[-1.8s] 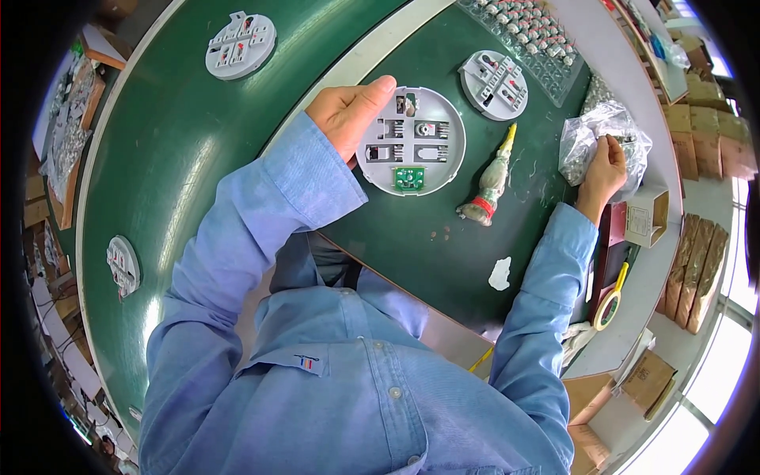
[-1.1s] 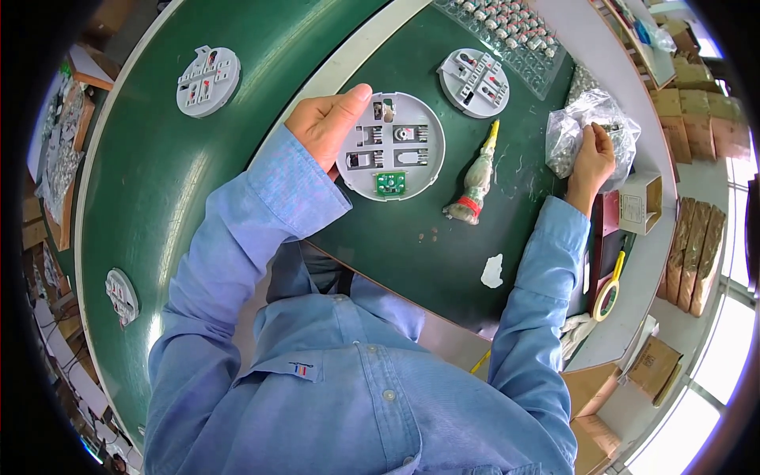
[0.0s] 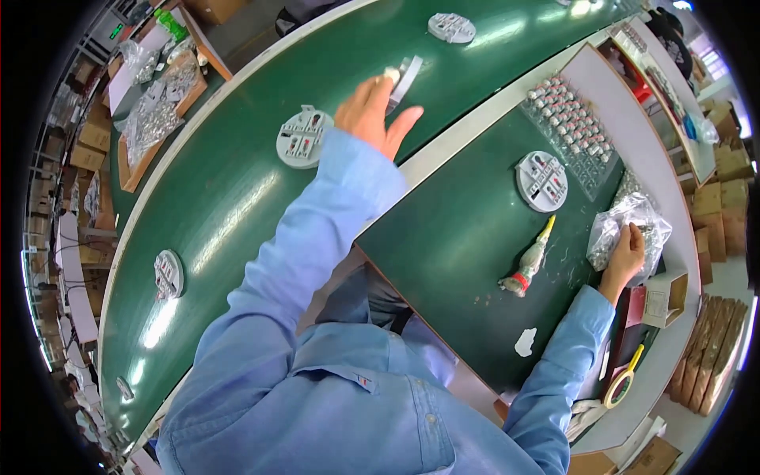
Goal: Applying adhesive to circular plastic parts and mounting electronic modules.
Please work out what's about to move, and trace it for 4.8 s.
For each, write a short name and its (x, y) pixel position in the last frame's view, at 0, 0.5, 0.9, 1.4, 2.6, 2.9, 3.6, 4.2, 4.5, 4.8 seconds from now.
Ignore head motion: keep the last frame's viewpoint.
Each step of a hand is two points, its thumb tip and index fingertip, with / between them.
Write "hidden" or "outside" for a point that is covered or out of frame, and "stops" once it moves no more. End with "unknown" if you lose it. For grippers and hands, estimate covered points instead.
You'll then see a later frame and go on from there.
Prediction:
round gray plastic housing: (404, 83) (303, 150) stops
round gray plastic housing: (305, 139) (305, 139) (306, 155) (307, 176) (485, 234) (480, 233) (483, 234) (497, 227) (512, 228) (512, 216)
small white module with wires: hidden hidden hidden hidden hidden hidden hidden hidden (611, 150) (588, 260)
left hand: (404, 97)/(389, 86) (395, 128)/(402, 126) (335, 122)/(325, 108) (291, 148)/(291, 139) (458, 262)/(480, 194) (440, 228)/(439, 169) (464, 271)/(487, 221) (490, 265)/(508, 211) (502, 263)/(517, 212) (509, 251)/(517, 204)
right hand: (627, 226)/(630, 222) (624, 224)/(627, 221) (625, 227)/(629, 223) (623, 224)/(627, 222) (490, 253)/(493, 242) (488, 252)/(491, 242) (540, 225)/(545, 213) (594, 141)/(603, 140) (611, 153)/(622, 144) (584, 265)/(594, 249)

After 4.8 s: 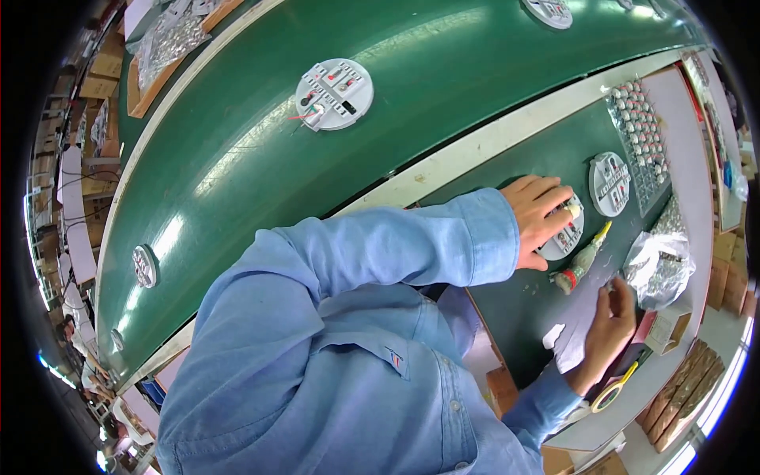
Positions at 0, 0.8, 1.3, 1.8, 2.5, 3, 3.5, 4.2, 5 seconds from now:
round gray plastic housing: (558, 226) (563, 223) (563, 223) (563, 223) (561, 213) (564, 205) (569, 204) (569, 204) (577, 191)
glue tube with yellow nozzle: (582, 260) (582, 260) (582, 260) (582, 260) (582, 260) (582, 260) (582, 260) (593, 239) (592, 197)
small white module with wires: (610, 286) (593, 303) (598, 302) hidden hidden (547, 197) (551, 198) hidden hidden
left hand: (544, 260)/(567, 216) (541, 188)/(541, 183) (544, 179)/(545, 174) (541, 175)/(540, 170) (522, 235)/(564, 170) (532, 224)/(569, 164) (546, 219)/(574, 169) (560, 212)/(566, 195) (549, 206)/(578, 169)
right hand: (606, 290)/(619, 277) (602, 303)/(609, 297) (602, 303)/(606, 302) (599, 306)/(607, 303) (547, 219)/(554, 202) (555, 214)/(561, 206) (577, 216)/(583, 206) (599, 232)/(616, 228) (570, 198)/(584, 183)

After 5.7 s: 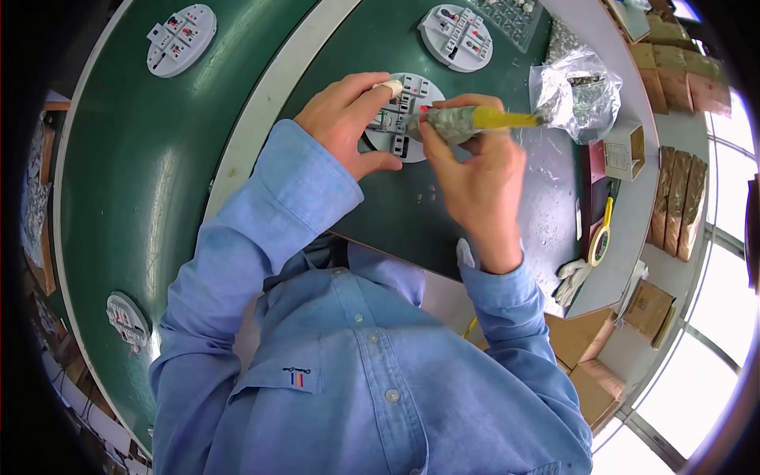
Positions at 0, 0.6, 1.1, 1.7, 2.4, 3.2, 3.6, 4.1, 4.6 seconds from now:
round gray plastic housing: (404, 118) (403, 122) (416, 120) (434, 110) (404, 79) (405, 58) (402, 58) (401, 54) (398, 46)
glue tube with yellow nozzle: (461, 122) (503, 107) stops
left hand: (386, 166)/(392, 93) (389, 164)/(391, 94) (406, 164)/(410, 96) (414, 146)/(414, 92) (372, 32)/(366, 99) (371, 14)/(366, 79) (366, 19)/(373, 65) (366, 19)/(369, 65) (372, 9)/(367, 65)
right hand: (426, 135)/(445, 111) (465, 136)/(469, 120) (435, 136)/(437, 126) (582, 95)/(583, 89) (562, 87)/(564, 86) (574, 88)/(577, 87) stops

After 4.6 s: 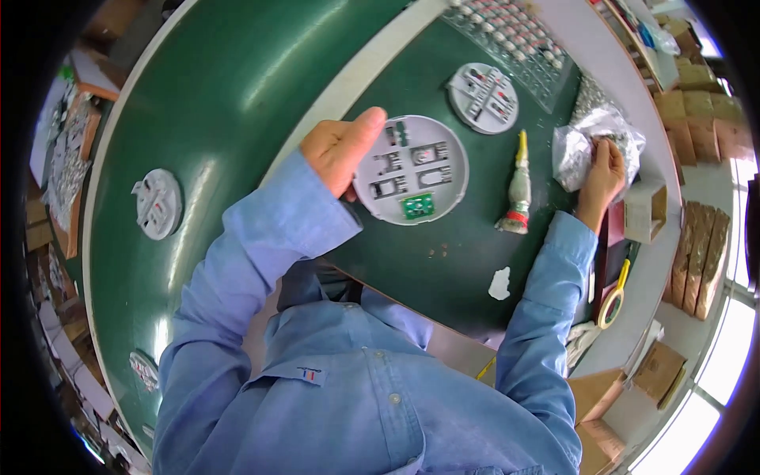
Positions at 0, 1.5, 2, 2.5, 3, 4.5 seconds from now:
round gray plastic housing: (410, 170) (188, 154) stops
round gray plastic housing: (157, 203) (334, 144) (435, 145) (427, 144) (433, 143) (437, 118)
left hand: (377, 106)/(380, 167) (298, 121)/(299, 100) (420, 178)/(418, 107) (405, 194)/(413, 118) (417, 190)/(418, 114) (418, 157)/(419, 86)
right hand: (606, 144)/(605, 140) (601, 147)/(606, 133) (500, 149)/(504, 139) (434, 174)/(439, 155) (566, 63)/(571, 67) (416, 147)/(416, 126)

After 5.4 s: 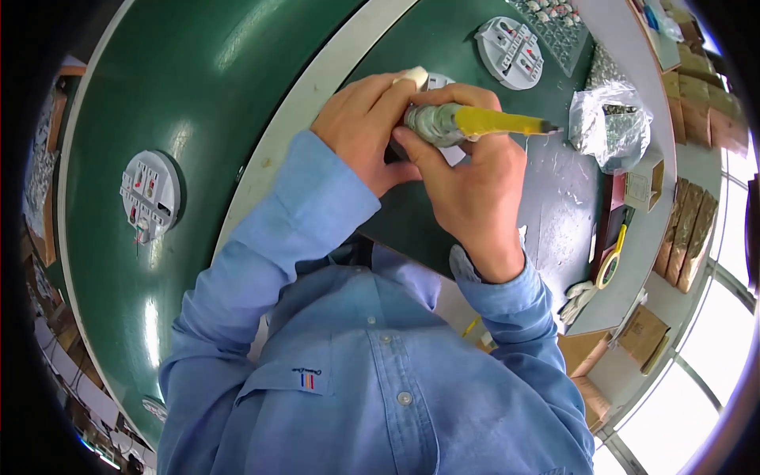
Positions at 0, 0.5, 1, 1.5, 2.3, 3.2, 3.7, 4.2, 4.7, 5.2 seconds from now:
round gray plastic housing: (433, 116) (426, 120) (431, 117) (429, 102) (446, 103) (447, 96) (456, 93) (453, 95) (452, 92) outside
glue tube with yellow nozzle: (449, 123) (496, 127) (547, 134) (555, 125) stops
left hand: (408, 155)/(417, 81) (410, 164)/(418, 72) (430, 143)/(445, 82) (428, 134)/(437, 81) (437, 143)/(442, 78) (439, 134)/(445, 71) (444, 135)/(452, 72) (445, 132)/(458, 70) (445, 131)/(456, 67) outside
right hand: (412, 141)/(425, 107) (459, 132)/(479, 108) (527, 142)/(547, 129) (446, 142)/(447, 114) (463, 113)/(459, 101) (468, 106)/(464, 95) (471, 105)/(473, 96) (467, 104)/(470, 97) (582, 113)/(582, 106) (588, 104)/(592, 101)

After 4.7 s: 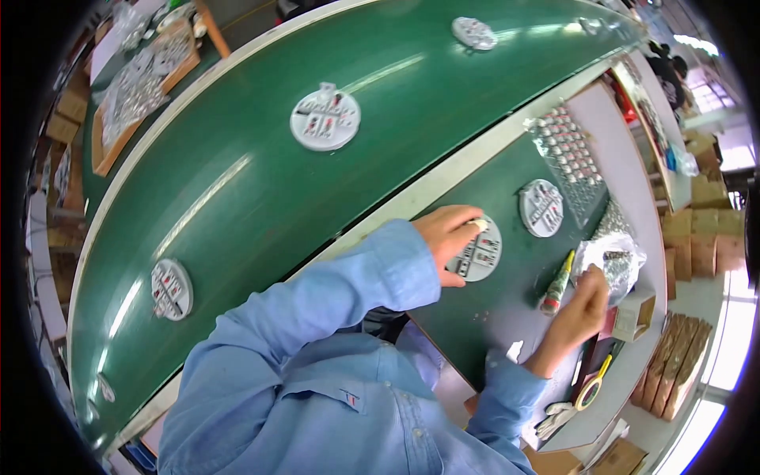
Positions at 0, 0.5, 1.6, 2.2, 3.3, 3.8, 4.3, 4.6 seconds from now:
round gray plastic housing: (473, 247) (420, 117) (420, 117) (420, 117) (443, 190) (448, 194) stops
round gray plastic housing: (325, 119) (325, 119) (481, 233) (493, 227) (488, 223) stops
left hand: (459, 277)/(481, 225) (408, 126)/(390, 79) (471, 227)/(476, 197) (467, 259)/(495, 197) (411, 145)/(454, 175) (414, 148)/(454, 182) (414, 151)/(455, 182) (406, 150)/(447, 178)
right hand: (583, 272)/(585, 265) (598, 250)/(602, 246) (610, 257)/(617, 249) (491, 243)/(499, 235) (615, 260)/(620, 254) (599, 246)/(605, 242) (605, 255)/(608, 248) (603, 258)/(609, 250)

